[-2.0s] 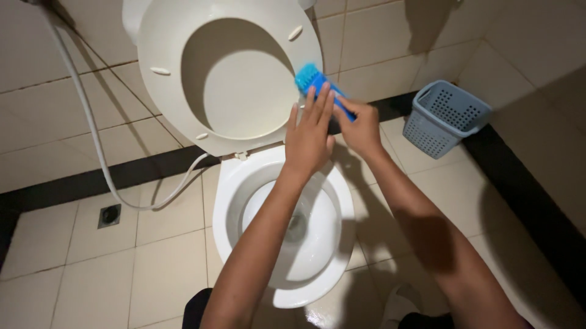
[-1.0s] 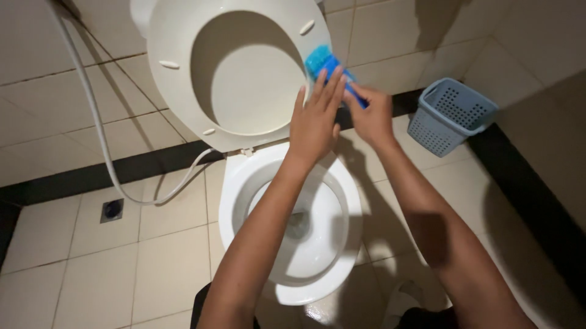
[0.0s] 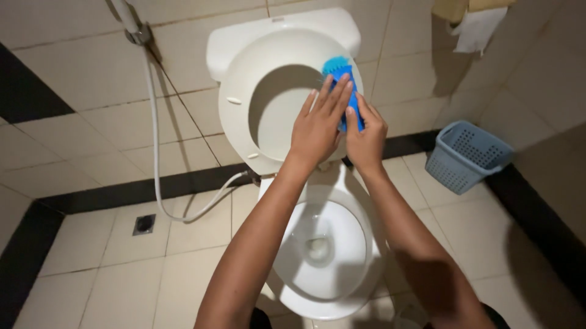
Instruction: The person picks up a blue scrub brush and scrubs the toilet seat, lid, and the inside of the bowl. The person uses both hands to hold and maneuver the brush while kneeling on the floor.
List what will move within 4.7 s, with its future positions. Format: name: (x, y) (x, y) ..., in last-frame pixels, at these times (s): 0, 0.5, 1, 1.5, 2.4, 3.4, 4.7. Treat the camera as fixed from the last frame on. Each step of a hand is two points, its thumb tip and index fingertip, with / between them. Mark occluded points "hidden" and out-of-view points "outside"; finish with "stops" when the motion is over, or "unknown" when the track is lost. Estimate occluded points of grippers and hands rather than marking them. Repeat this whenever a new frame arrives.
blue scrub brush: (344, 93) (298, 75) (301, 78) (300, 78) (340, 76) (300, 64) (258, 94)
left hand: (338, 126)/(350, 83) (285, 106)/(299, 66) (295, 104)/(303, 68) (288, 111)/(302, 71) (326, 96)/(346, 64) (293, 95)/(302, 54) (252, 137)/(240, 95)
right hand: (350, 108)/(356, 91) (305, 93)/(308, 76) (309, 94)/(312, 78) (307, 94)/(311, 79) (345, 87)/(352, 73) (310, 78)/(314, 62) (252, 113)/(250, 99)

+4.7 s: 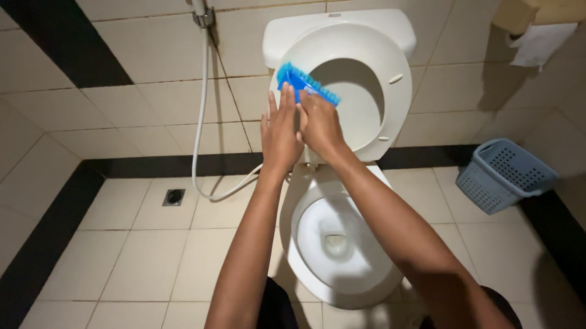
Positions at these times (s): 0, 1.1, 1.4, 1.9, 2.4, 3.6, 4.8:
blue scrub brush: (308, 88) (331, 64) (320, 70) (315, 74) (395, 75) (336, 103) (332, 114)
left hand: (296, 129)/(291, 87) (323, 102)/(324, 59) (317, 113)/(315, 67) (306, 119)/(301, 73) (381, 96)/(401, 62) (324, 147)/(327, 108) (325, 130)/(332, 117)
right hand: (300, 105)/(300, 93) (331, 80)/(332, 72) (322, 87)/(324, 74) (313, 93)/(312, 79) (401, 88)/(409, 74) (337, 124)/(336, 111) (346, 131)/(341, 120)

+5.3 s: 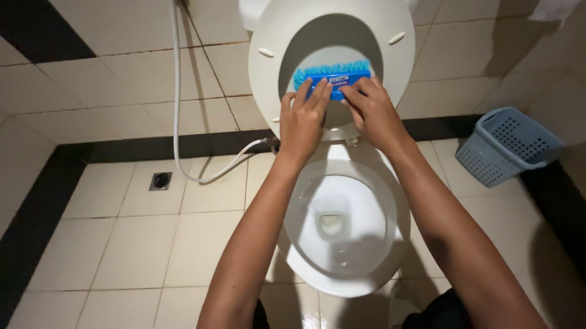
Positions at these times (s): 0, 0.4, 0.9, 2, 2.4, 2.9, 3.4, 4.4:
blue scrub brush: (332, 80) (327, 66) (332, 54) (331, 104) (337, 72) (328, 115) (323, 87) (334, 110)
left hand: (318, 110)/(328, 83) (309, 90)/(321, 69) (313, 74)/(326, 53) (316, 126)/(328, 110) (323, 94)/(334, 77) (319, 131)/(326, 125) (309, 105)/(317, 90) (323, 126)/(329, 114)
right hand: (345, 102)/(340, 90) (338, 89)/(334, 76) (343, 74)/(339, 57) (344, 124)/(339, 114) (349, 95)/(345, 81) (339, 134)/(334, 124) (333, 108)/(330, 98) (345, 131)/(339, 121)

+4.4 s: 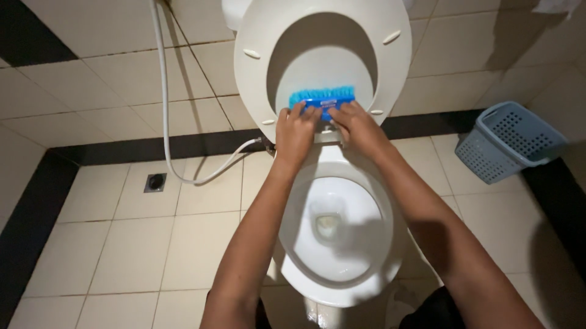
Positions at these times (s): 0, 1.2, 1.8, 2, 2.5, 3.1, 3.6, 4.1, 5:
blue scrub brush: (323, 102) (321, 111) (320, 55) (317, 67) (316, 108) (326, 51) (326, 106) (327, 77) (315, 111)
left hand: (312, 119)/(318, 107) (313, 127)/(315, 125) (299, 77)/(313, 59) (301, 92)/(311, 74) (307, 125)/(311, 118) (306, 72)/(319, 52) (315, 125)/(320, 115) (313, 101)/(321, 84) (307, 127)/(310, 121)
right hand: (335, 124)/(329, 113) (333, 132)/(327, 121) (336, 75)/(326, 62) (332, 91)/(323, 77) (327, 127)/(321, 118) (339, 71)/(331, 58) (338, 127)/(331, 116) (342, 99)/(334, 89) (326, 130)/(321, 122)

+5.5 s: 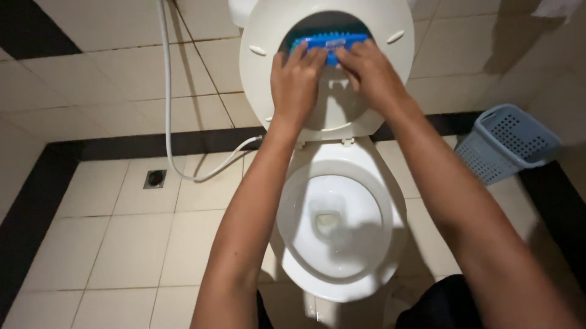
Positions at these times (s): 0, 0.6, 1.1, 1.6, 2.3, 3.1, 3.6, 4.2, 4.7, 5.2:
blue scrub brush: (330, 47) (321, 109) (324, 87) (318, 70) (321, 78) (321, 112) (325, 67) (316, 104) (318, 93) (322, 67)
left hand: (311, 69)/(323, 50) (311, 124)/(316, 117) (307, 108)/(319, 94) (303, 90)/(314, 78) (304, 99)/(314, 87) (309, 128)/(312, 123) (308, 91)/(318, 77) (303, 123)/(311, 111) (304, 112)/(310, 106) (306, 86)/(315, 74)
right hand: (343, 66)/(337, 56) (331, 130)/(326, 120) (337, 108)/(329, 96) (330, 92)/(324, 83) (332, 99)/(326, 89) (329, 131)/(326, 123) (338, 90)/(330, 78) (327, 126)/(322, 115) (330, 112)/(325, 105) (334, 90)/(328, 77)

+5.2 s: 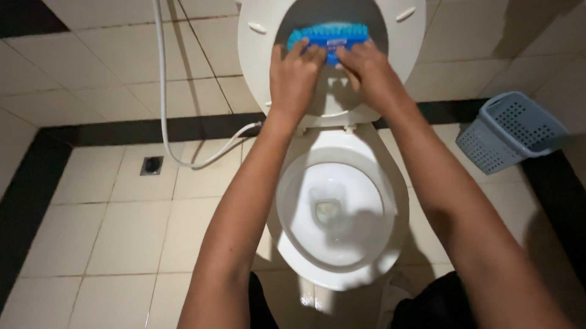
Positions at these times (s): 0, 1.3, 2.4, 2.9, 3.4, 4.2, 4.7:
blue scrub brush: (329, 42) (337, 41) (333, 55) (329, 88) (315, 128) (299, 152) (288, 168)
left hand: (311, 63)/(321, 50) (320, 63)/(331, 47) (318, 74)/(327, 59) (316, 102)/(321, 96) (310, 148)/(314, 124) (305, 161)/(298, 137) (294, 187)/(284, 162)
right hand: (341, 67)/(335, 53) (347, 69)/(345, 52) (343, 79)/(340, 65) (337, 107)/(335, 97) (332, 138)/(329, 124) (310, 148)/(310, 142) (297, 176)/(296, 167)

